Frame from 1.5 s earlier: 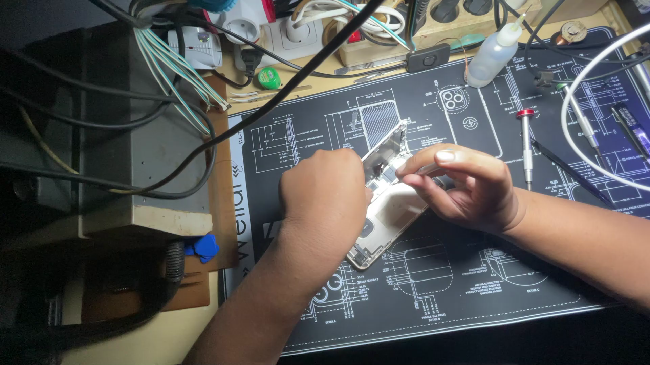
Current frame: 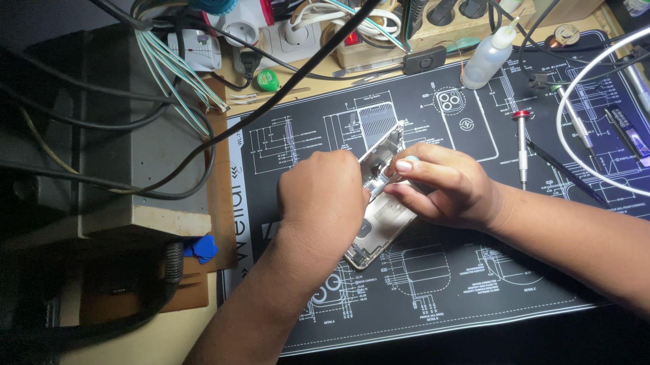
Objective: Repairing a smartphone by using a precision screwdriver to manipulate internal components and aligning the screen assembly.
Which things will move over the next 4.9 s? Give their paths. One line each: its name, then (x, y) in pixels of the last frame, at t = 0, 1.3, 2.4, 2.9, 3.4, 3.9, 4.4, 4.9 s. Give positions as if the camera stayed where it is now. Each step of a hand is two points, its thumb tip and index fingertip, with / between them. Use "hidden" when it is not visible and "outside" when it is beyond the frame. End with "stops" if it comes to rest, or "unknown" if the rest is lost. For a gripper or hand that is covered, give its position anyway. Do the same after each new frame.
blue-capped precision screwdriver: (401, 171) (403, 169) (464, 83) (453, 83) stops
right hand: (387, 185)/(394, 165) (398, 179)/(398, 170) (465, 85)/(500, 51) (447, 86)/(480, 51) (452, 81)/(487, 48) (450, 85)/(484, 46) (452, 82)/(485, 44) (453, 82)/(486, 51)

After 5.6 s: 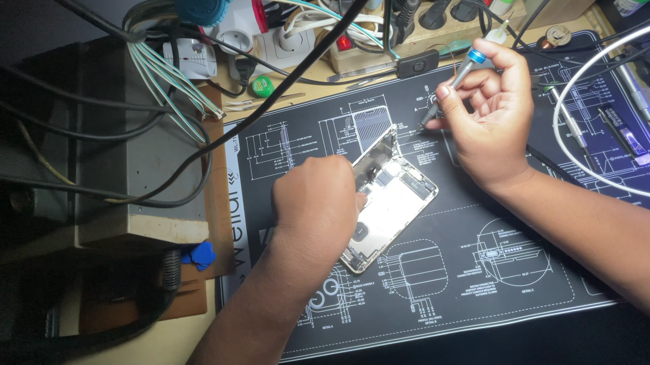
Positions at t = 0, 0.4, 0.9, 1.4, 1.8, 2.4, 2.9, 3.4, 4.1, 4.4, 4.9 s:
blue-capped precision screwdriver: (448, 92) (445, 92) (448, 92) (448, 92) (455, 93) (393, 184) (389, 184) (374, 190) (373, 193) (372, 191) (478, 106)
right hand: (442, 89)/(479, 47) (440, 88)/(470, 47) (450, 86)/(476, 49) (449, 85)/(477, 48) (457, 91)/(492, 47) (387, 188)/(405, 168) (382, 191)/(394, 168) (378, 196)/(374, 178) (380, 201)/(373, 194) (378, 202)/(368, 192) (479, 109)/(531, 78)

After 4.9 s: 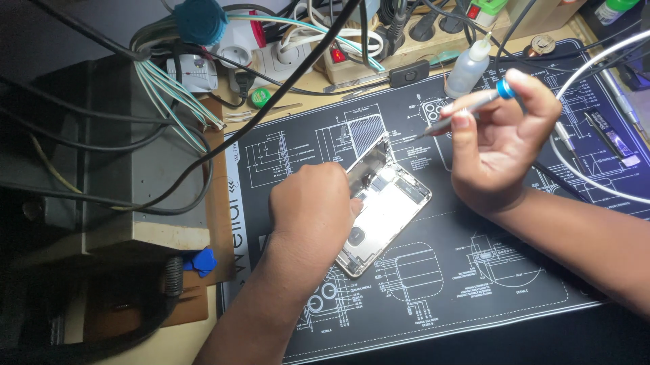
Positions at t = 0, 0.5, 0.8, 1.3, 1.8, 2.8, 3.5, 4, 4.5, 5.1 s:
opened white smartphone: (379, 208) (377, 209) (377, 209) (377, 209) (376, 210) (377, 209) (378, 209) (372, 209) (365, 212) (363, 213)
blue-capped precision screwdriver: (462, 113) (429, 98) (429, 96) (427, 96) (427, 97) (434, 100) (436, 99) (416, 175) (370, 196) (363, 199)
left hand: (356, 206)/(338, 198) (357, 202)/(341, 203) (358, 203)/(344, 203) (358, 204)/(342, 202) (359, 204)/(343, 203) (356, 204)/(339, 202) (345, 207)/(333, 183) (333, 204)/(338, 195) (328, 200)/(338, 195) (330, 200)/(333, 199)
right hand: (463, 116)/(509, 86) (432, 98)/(460, 66) (434, 92)/(459, 64) (432, 90)/(460, 63) (432, 90)/(457, 62) (436, 94)/(460, 63) (438, 95)/(462, 62) (416, 184)/(445, 162) (378, 203)/(379, 186) (372, 205)/(374, 190)

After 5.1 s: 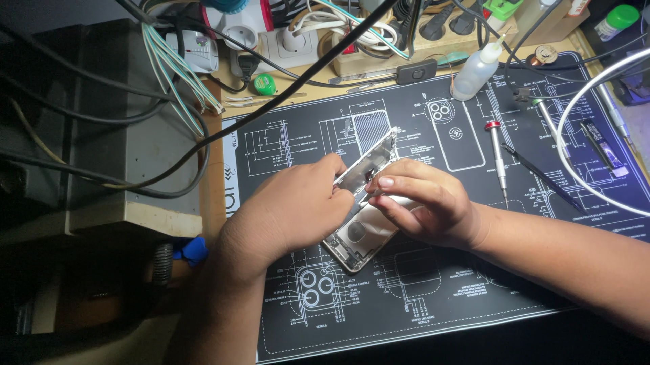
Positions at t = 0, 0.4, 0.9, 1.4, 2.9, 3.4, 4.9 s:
opened white smartphone: (368, 208) (366, 209) (365, 207) (367, 206) (384, 213) (384, 213) (379, 211)
blue-capped precision screwdriver: (372, 193) (366, 197) (367, 199) (368, 198) (413, 118) (354, 100) (444, 232)
left hand: (336, 192)/(337, 192) (336, 193)/(336, 193) (337, 193)/(339, 190) (343, 197)/(344, 190) (372, 239)/(355, 216) (381, 250)/(352, 208) (346, 198)/(341, 202)
right hand: (379, 200)/(386, 183) (378, 206)/(372, 191) (365, 210)/(373, 190) (374, 209)/(376, 195) (433, 131)/(395, 99) (348, 137)/(358, 120) (437, 240)/(435, 243)

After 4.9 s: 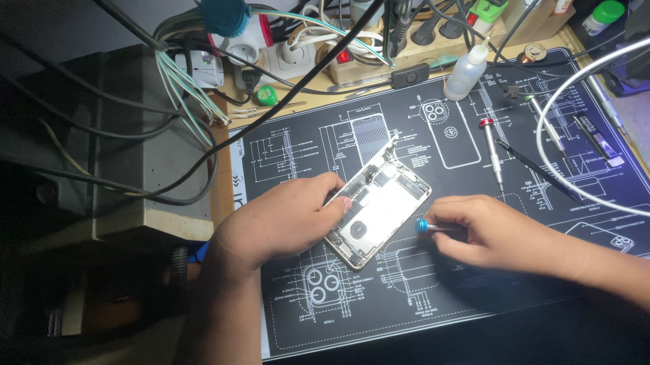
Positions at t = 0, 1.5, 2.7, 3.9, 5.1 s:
opened white smartphone: (377, 210) (363, 221) stops
blue-capped precision screwdriver: (443, 228) (351, 284) (353, 294) (341, 287) (341, 282)
left hand: (344, 199)/(341, 204) (324, 231)/(326, 212) stops
right hand: (436, 236)/(435, 240) (360, 271)/(348, 261) (351, 279)/(348, 280) (347, 269)/(347, 268) (358, 267)/(351, 263)

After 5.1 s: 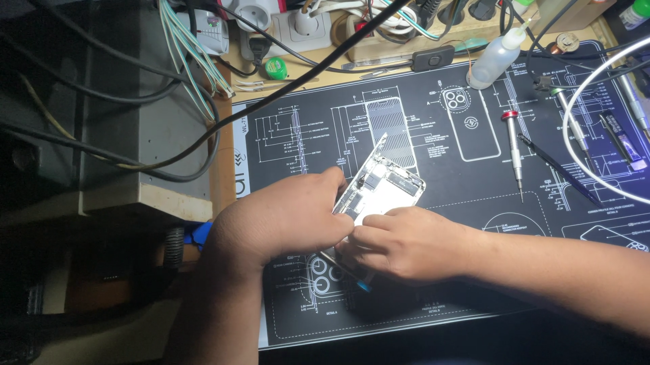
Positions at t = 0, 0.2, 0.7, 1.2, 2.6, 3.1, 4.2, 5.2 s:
blue-capped precision screwdriver: (347, 272) (346, 272) (495, 253) (474, 96) (435, 75) (427, 78) (448, 81) (447, 92)
left hand: (338, 218)/(334, 193) (337, 218)/(331, 193) (371, 208)/(334, 210) (389, 209)/(349, 208) (390, 223)/(347, 208) (390, 223)/(346, 209) (384, 218)/(354, 202) (356, 203)/(340, 210)
right hand: (367, 257)/(358, 252) (365, 255)/(359, 252) (492, 296)/(445, 262) (455, 103)/(468, 81) (425, 83)/(460, 49) (419, 85)/(455, 48) (439, 88)/(479, 45) (439, 99)/(476, 48)

